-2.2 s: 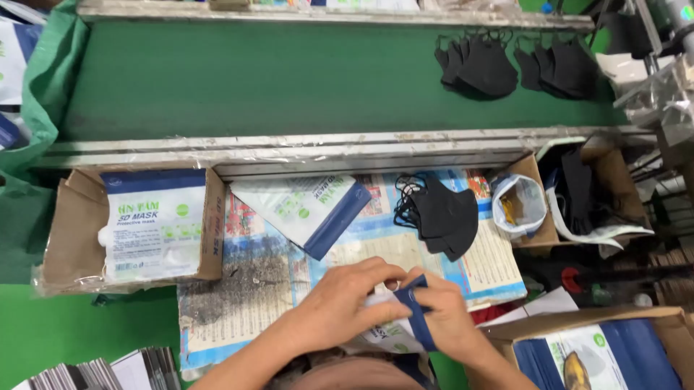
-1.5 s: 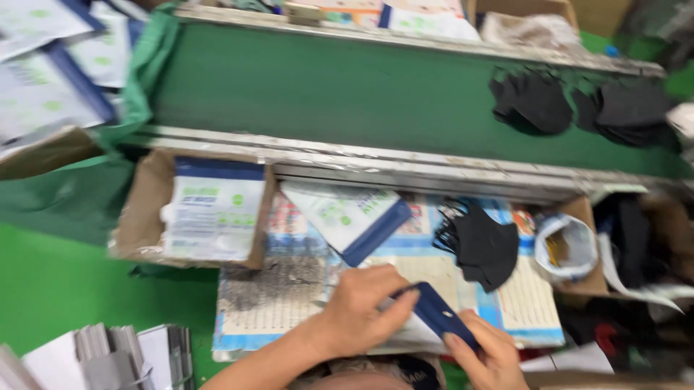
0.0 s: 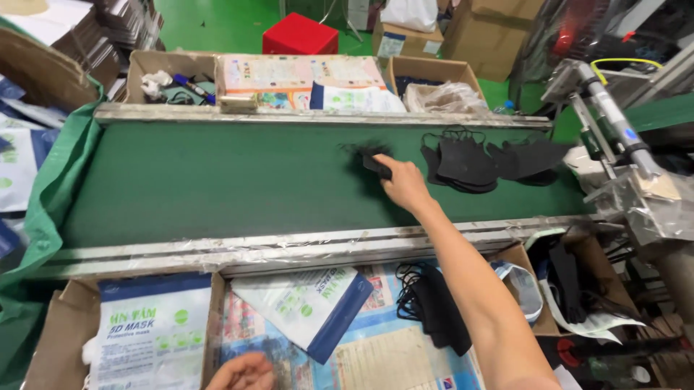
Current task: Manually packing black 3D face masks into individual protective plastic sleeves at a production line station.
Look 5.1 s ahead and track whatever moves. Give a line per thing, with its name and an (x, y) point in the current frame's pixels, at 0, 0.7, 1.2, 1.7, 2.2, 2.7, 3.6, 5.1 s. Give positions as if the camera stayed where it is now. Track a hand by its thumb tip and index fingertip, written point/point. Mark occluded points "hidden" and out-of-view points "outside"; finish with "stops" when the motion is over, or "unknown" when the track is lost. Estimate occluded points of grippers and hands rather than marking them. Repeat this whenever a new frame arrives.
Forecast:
stack of black masks: (374, 163) outside outside outside (410, 335) (403, 343) outside hidden
white and blue mask pouch: (309, 307) (309, 307) (309, 307) (309, 307) (311, 301) (311, 307) (342, 381) outside
left hand: (262, 377)/(255, 358) outside/(334, 371) outside/(359, 385) outside (340, 338)/(340, 313) (337, 334)/(335, 328) outside outside
right hand: (385, 179)/(376, 158) outside/(392, 372) outside/(362, 369) outside (389, 346)/(382, 337) (381, 350)/(381, 330) outside/(374, 363) outside

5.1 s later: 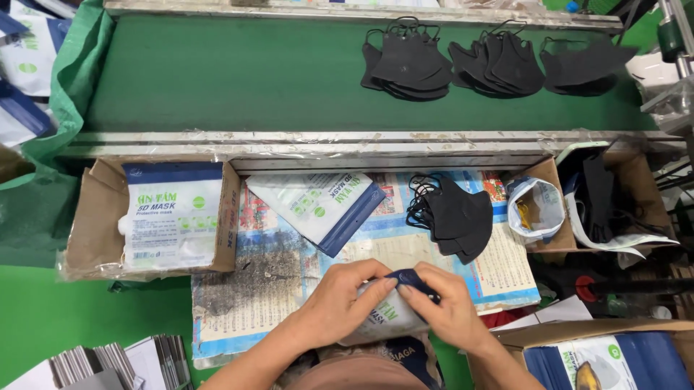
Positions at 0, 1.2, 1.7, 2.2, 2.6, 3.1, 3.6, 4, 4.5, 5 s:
white and blue mask pouch: (385, 310) outside hidden hidden hidden hidden hidden hidden hidden hidden
stack of black masks: (409, 63) (409, 63) (414, 63) (336, 239) (379, 288) (354, 294) (364, 280) (358, 286) (367, 319) (422, 233)
left hand: (391, 285)/(389, 282) (115, 158)/(128, 153) (304, 288)/(304, 277) (337, 251)/(337, 238) (325, 268)/(343, 245) (348, 303)/(350, 283) (346, 317)/(361, 300) (363, 317)/(361, 280) (367, 311)/(371, 288) (351, 238)/(351, 226)
right hand: (404, 297)/(402, 291) (401, 232)/(399, 214) (389, 87)/(410, 50) (357, 274)/(341, 228) (397, 304)/(385, 261) (373, 312)/(371, 266) (379, 311)/(372, 280) (371, 306)/(372, 266) (371, 318)/(364, 276) (403, 239)/(399, 236)

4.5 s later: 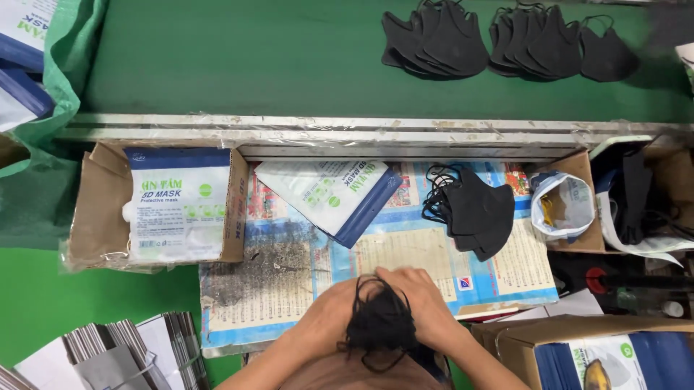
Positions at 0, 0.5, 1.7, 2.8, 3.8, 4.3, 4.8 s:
stack of black masks: (381, 320) (442, 224) (403, 272) hidden hidden hidden hidden
white and blue mask pouch: (331, 197) (334, 193) (370, 233) (380, 308) outside hidden hidden
stack of black masks: (436, 41) (436, 41) (436, 41) (436, 41) (436, 41) (397, 41) (356, 278)
left hand: (382, 311)/(386, 286) (364, 228)/(364, 215) (394, 287)/(388, 271) (374, 283)/(369, 273) (30, 183)/(59, 175) (271, 257)/(262, 234) (349, 273)/(344, 223)
right hand: (384, 316)/(378, 271) (420, 230)/(415, 226) (383, 282)/(389, 251) (416, 307)/(421, 294) (358, 96)/(386, 39) (399, 84)/(397, 51) (369, 286)/(370, 254)

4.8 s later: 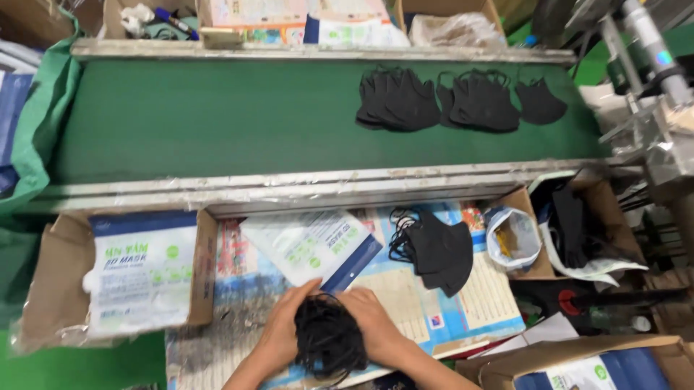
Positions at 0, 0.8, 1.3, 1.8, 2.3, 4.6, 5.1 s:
stack of black masks: (327, 336) (357, 366) (414, 269) (404, 280) (396, 292) hidden hidden
white and blue mask pouch: (317, 247) (317, 247) (312, 247) (310, 249) (341, 267) (74, 121) outside
left hand: (324, 331)/(316, 280) (345, 367)/(351, 341) (335, 290)/(338, 276) (341, 282)/(339, 280) (347, 302)/(347, 293) outside/(10, 181) (190, 380)/(175, 329)
right hand: (345, 342)/(344, 309) (357, 353)/(353, 320) (387, 286)/(382, 285) (382, 298)/(379, 290) (362, 304)/(360, 293) unknown

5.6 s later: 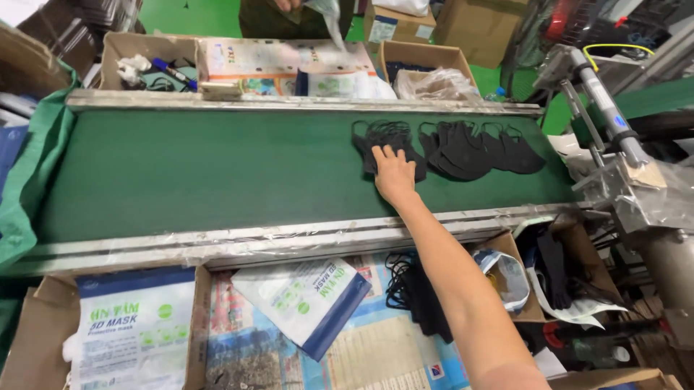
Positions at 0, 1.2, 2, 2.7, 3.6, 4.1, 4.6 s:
stack of black masks: (390, 149) (415, 378) outside (408, 335) outside outside hidden
white and blue mask pouch: (306, 301) (306, 301) (306, 301) (308, 304) (343, 355) outside outside
right hand: (375, 177)/(376, 154) outside/(380, 364) outside/(364, 379) (381, 347)/(378, 337) (368, 386)/(372, 351) outside outside

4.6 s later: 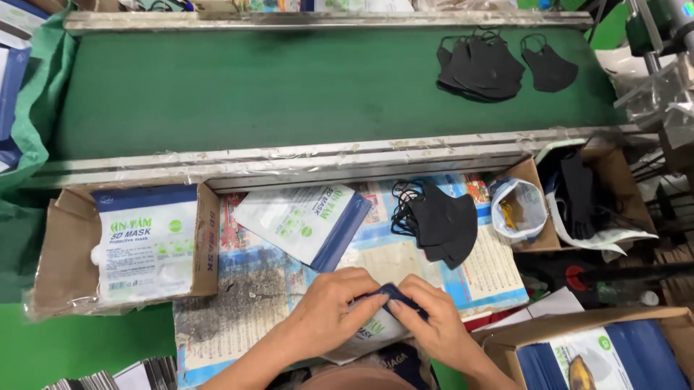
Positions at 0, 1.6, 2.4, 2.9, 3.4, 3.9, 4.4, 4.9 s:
white and blue mask pouch: (374, 323) outside hidden hidden hidden hidden hidden hidden
stack of black masks: (480, 67) (480, 67) (473, 50) (376, 199) (354, 276) (359, 286) (376, 324) (408, 235)
left hand: (381, 306)/(381, 300) (157, 212)/(156, 213) (342, 260)/(319, 224) (343, 261)/(308, 211) (342, 290)/(338, 258) (352, 298)/(351, 267) (365, 320)/(374, 300) (339, 241)/(341, 233)

